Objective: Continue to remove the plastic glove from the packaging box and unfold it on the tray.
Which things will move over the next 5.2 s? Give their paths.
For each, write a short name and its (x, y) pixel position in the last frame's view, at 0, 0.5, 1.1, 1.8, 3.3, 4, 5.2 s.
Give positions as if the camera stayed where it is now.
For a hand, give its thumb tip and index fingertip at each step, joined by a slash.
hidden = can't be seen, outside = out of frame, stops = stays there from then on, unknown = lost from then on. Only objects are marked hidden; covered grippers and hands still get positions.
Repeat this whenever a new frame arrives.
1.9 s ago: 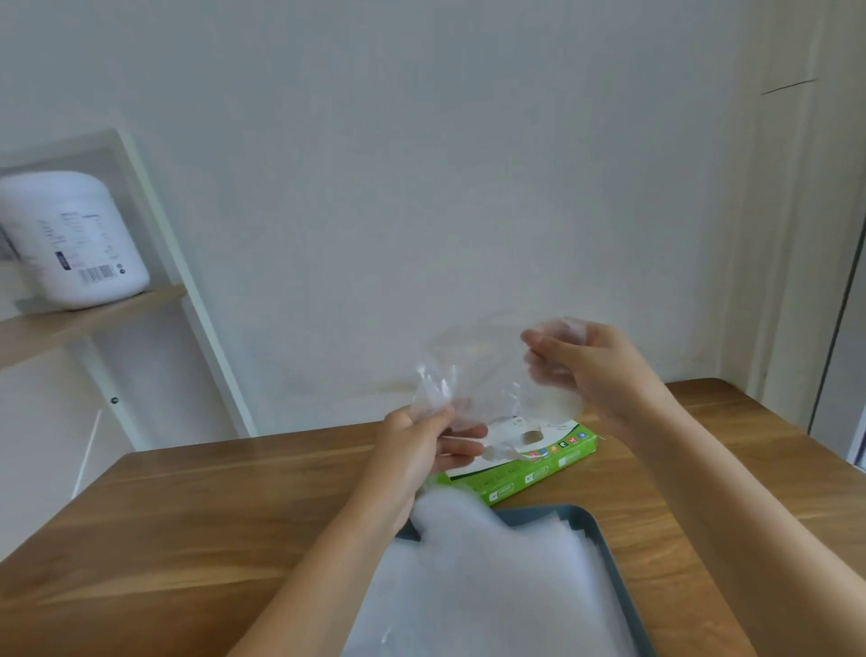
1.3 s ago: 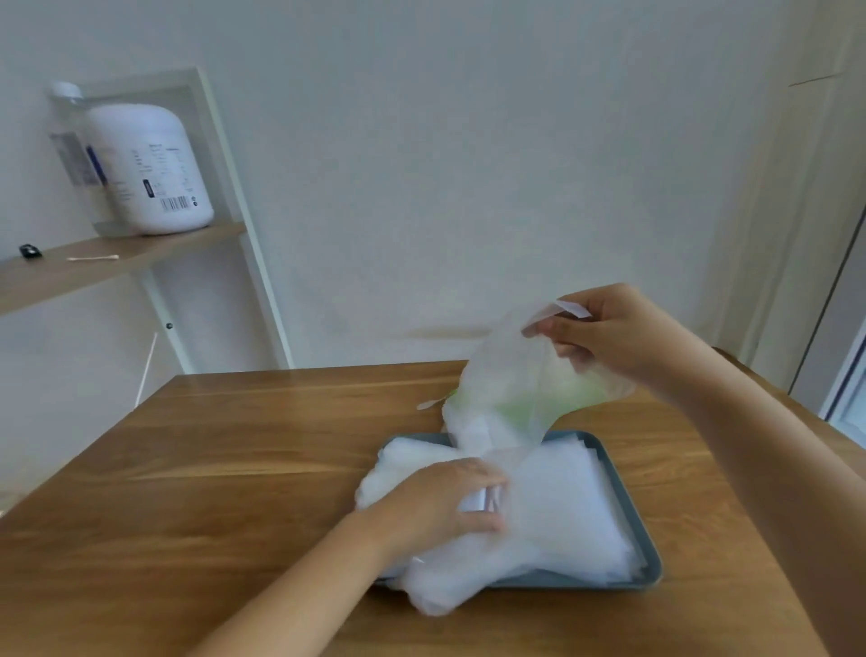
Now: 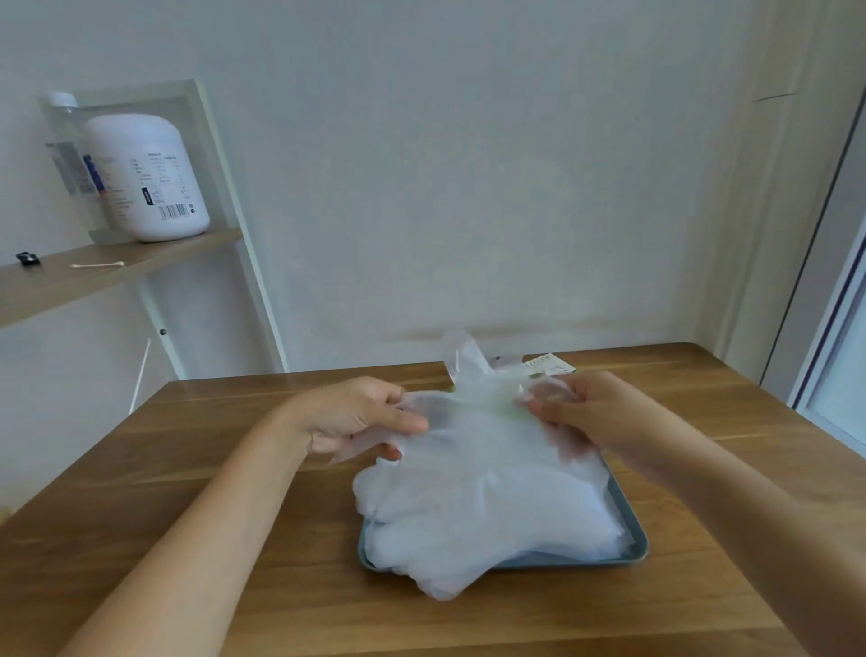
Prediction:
clear plastic glove: (474, 467) (484, 502) (489, 500) (495, 508) hidden hidden hidden
clear plastic glove: (474, 360) (474, 360) (474, 360) (474, 360) (547, 352) (505, 398) (489, 500)
left hand: (435, 434)/(422, 432) (449, 418)/(447, 407) (529, 518)/(531, 492) (474, 555)/(469, 451) (535, 369)/(499, 304) (439, 423)/(461, 409) (528, 466)/(545, 466)
right hand: (526, 402)/(532, 422) (542, 462)/(553, 460) (548, 447)/(526, 414) (574, 542)/(526, 448) (501, 321)/(513, 319) (527, 318)/(522, 335) (527, 451)/(533, 454)

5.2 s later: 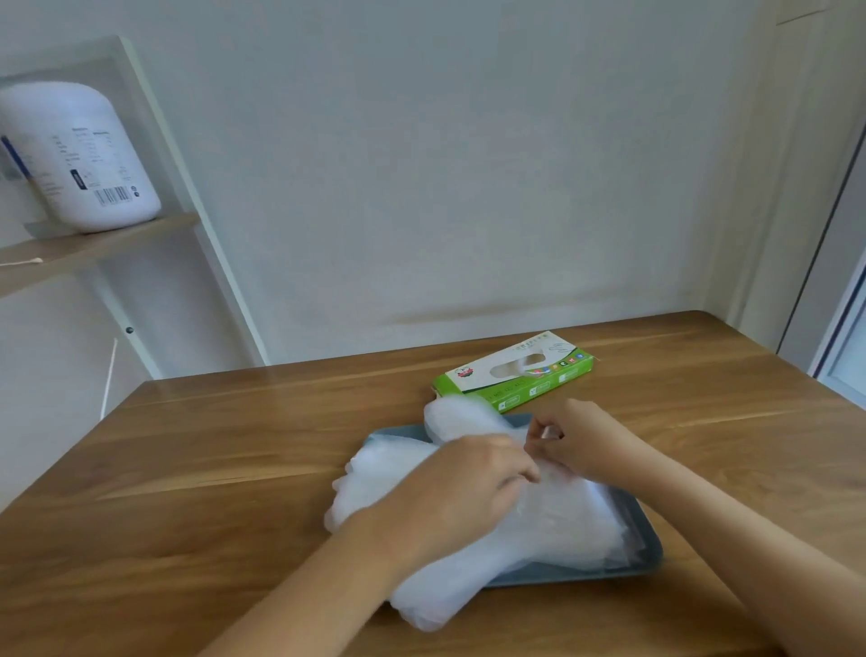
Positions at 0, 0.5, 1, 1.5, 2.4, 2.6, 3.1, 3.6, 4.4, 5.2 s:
clear plastic glove: hidden hidden hidden hidden hidden hidden hidden (522, 362) (545, 322) (511, 351)
left hand: (523, 468)/(543, 465) (536, 518)/(495, 421) (528, 521)/(498, 429) (487, 564)/(474, 440) (463, 377)/(477, 364) (473, 384)/(487, 374) (471, 378)/(489, 383) (470, 383)/(486, 387) (472, 388)/(490, 391) (511, 327)/(503, 326)
right hand: (524, 444)/(530, 447) (539, 477)/(529, 428) (531, 461)/(525, 410) (542, 543)/(500, 442) (490, 372)/(520, 383) (499, 379)/(506, 377) (518, 375)/(519, 381) (500, 381)/(500, 370) (545, 281)/(537, 294) (513, 316)/(512, 314)

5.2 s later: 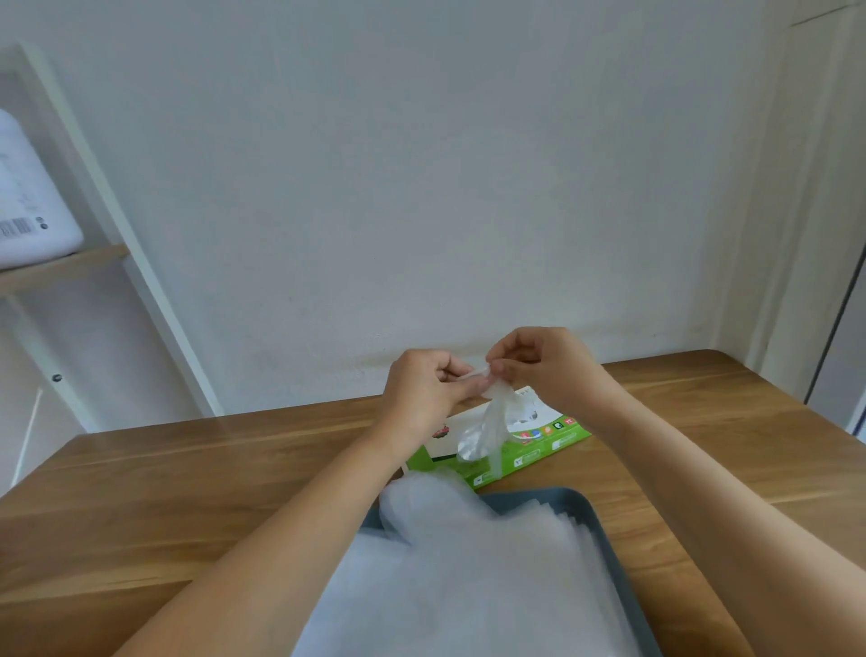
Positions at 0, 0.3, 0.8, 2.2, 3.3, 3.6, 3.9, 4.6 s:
clear plastic glove: (490, 413) (501, 404) (507, 397) (554, 362) (361, 508) outside hidden outside
left hand: (490, 382)/(480, 382) (474, 377)/(474, 368) (468, 377)/(469, 363) (472, 435)/(463, 405) (366, 458)/(378, 454) (303, 478)/(346, 362) (374, 511)/(393, 521) (338, 589)/(373, 555)
right hand: (492, 369)/(490, 367) (493, 372)/(497, 359) (502, 374)/(498, 379) (530, 302)/(535, 317) (429, 428)/(429, 449) (351, 443)/(414, 489) (314, 405)/(336, 486) (529, 558)/(542, 620)

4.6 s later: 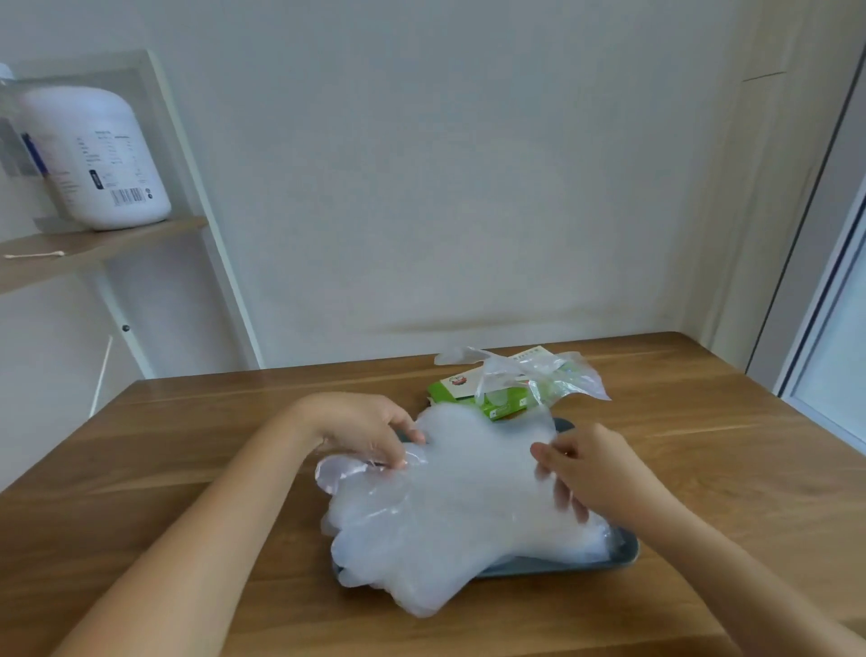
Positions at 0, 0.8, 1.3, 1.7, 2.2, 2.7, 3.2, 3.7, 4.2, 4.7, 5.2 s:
clear plastic glove: (528, 375) (528, 375) (528, 375) (516, 376) (528, 377) (478, 438) (459, 504) (471, 497) (480, 499) stops
left hand: (401, 464)/(420, 450) (504, 512)/(493, 452) (464, 559)/(432, 453) (490, 534)/(439, 474) (506, 427)/(428, 310) (423, 392)/(414, 426) (407, 463)/(386, 475) (514, 505)/(522, 505) (516, 511)/(499, 442) (484, 535)/(452, 433) (408, 519)/(406, 444)
right hand: (534, 444)/(542, 482) (496, 481)/(477, 437) (541, 487)/(533, 438) (567, 369)/(558, 361) (479, 312)/(485, 319) (487, 323)/(509, 354) (496, 432)/(528, 441) (489, 446)/(510, 447) (500, 441)/(503, 421) (537, 541)/(491, 440) (532, 495)/(501, 436)

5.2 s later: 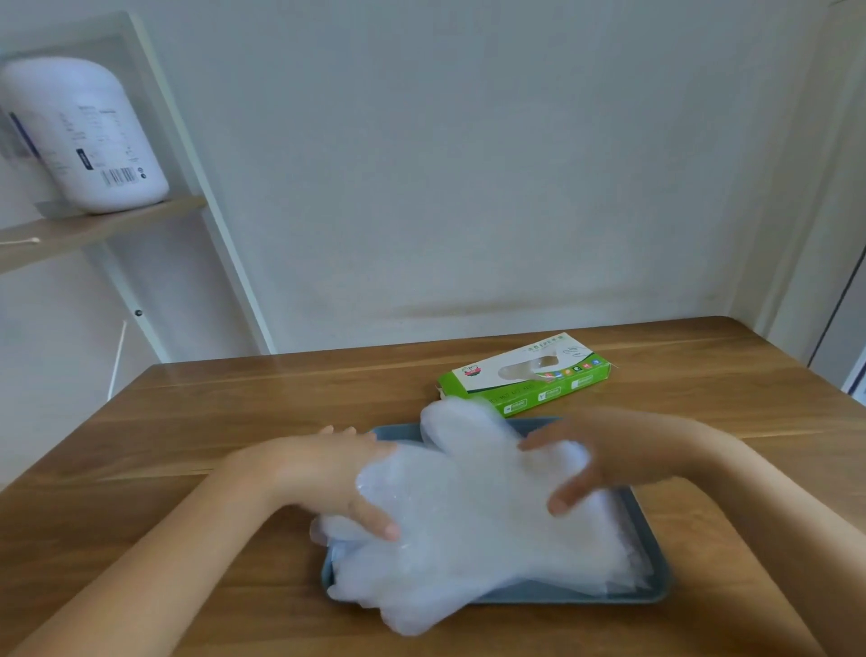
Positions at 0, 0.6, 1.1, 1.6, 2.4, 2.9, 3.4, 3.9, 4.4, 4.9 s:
clear plastic glove: hidden hidden (530, 361) (518, 320) (442, 378) (427, 401) (404, 420) (434, 502) (456, 513) (449, 510)
left hand: (405, 528)/(408, 442) (481, 392)/(480, 361) (485, 400)/(478, 359) (465, 309)/(479, 326) (399, 344)/(433, 341) (302, 338)/(327, 270) (405, 392)/(408, 396) (388, 410)/(382, 424) (443, 411)/(447, 410) (506, 507)/(501, 523)
right hand: (545, 508)/(513, 437) (506, 379)/(536, 384) (522, 348)/(522, 355) (530, 284)/(537, 286) (459, 389)/(453, 375) (411, 334)/(455, 365) (394, 263)/(414, 355) (517, 386)/(509, 434) (529, 443)/(544, 472) (513, 508)/(510, 497)

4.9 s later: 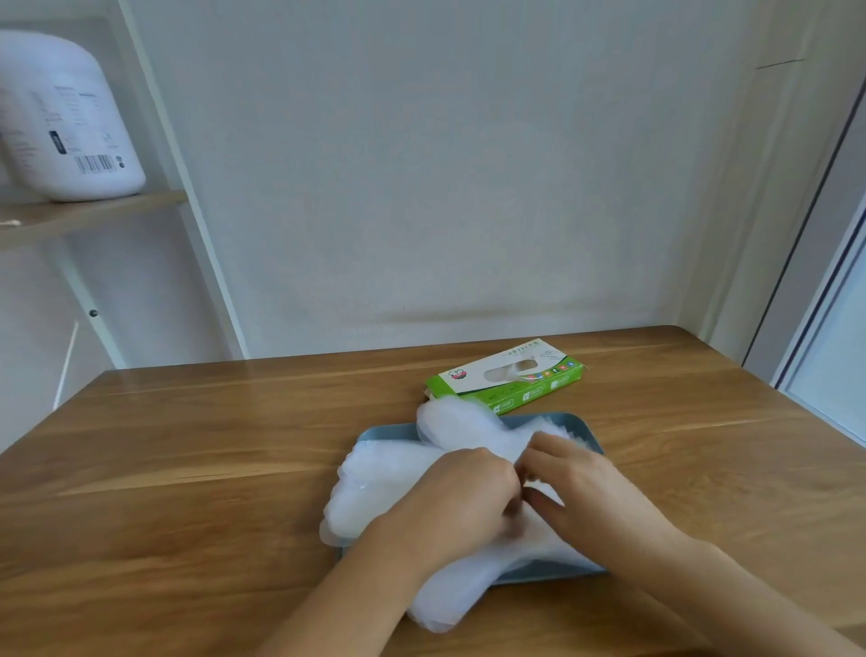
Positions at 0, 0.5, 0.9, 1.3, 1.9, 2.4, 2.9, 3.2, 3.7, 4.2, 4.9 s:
clear plastic glove: (460, 501) (482, 505) (482, 505) (482, 505) hidden hidden hidden hidden hidden hidden hidden
clear plastic glove: hidden hidden hidden hidden hidden hidden (518, 377) (516, 355) (563, 295) (508, 396) (507, 409)
left hand: (510, 497)/(505, 512) (527, 515)/(483, 422) (459, 461)/(404, 399) (429, 423)/(392, 402) (469, 381)/(481, 390) (464, 377)/(479, 394) (465, 385)/(476, 393) (466, 385)/(478, 392) (468, 373)/(478, 388) (493, 352)/(474, 356) (425, 339)/(404, 278)
right hand: (517, 497)/(514, 486) (556, 554)/(524, 450) (558, 563)/(522, 447) (528, 369)/(526, 377) (504, 387)/(500, 387) (519, 364)/(513, 369) (499, 379)/(496, 384) (532, 340)/(528, 343) (575, 232)/(569, 243) (492, 310)/(460, 349) (441, 373)/(501, 368)

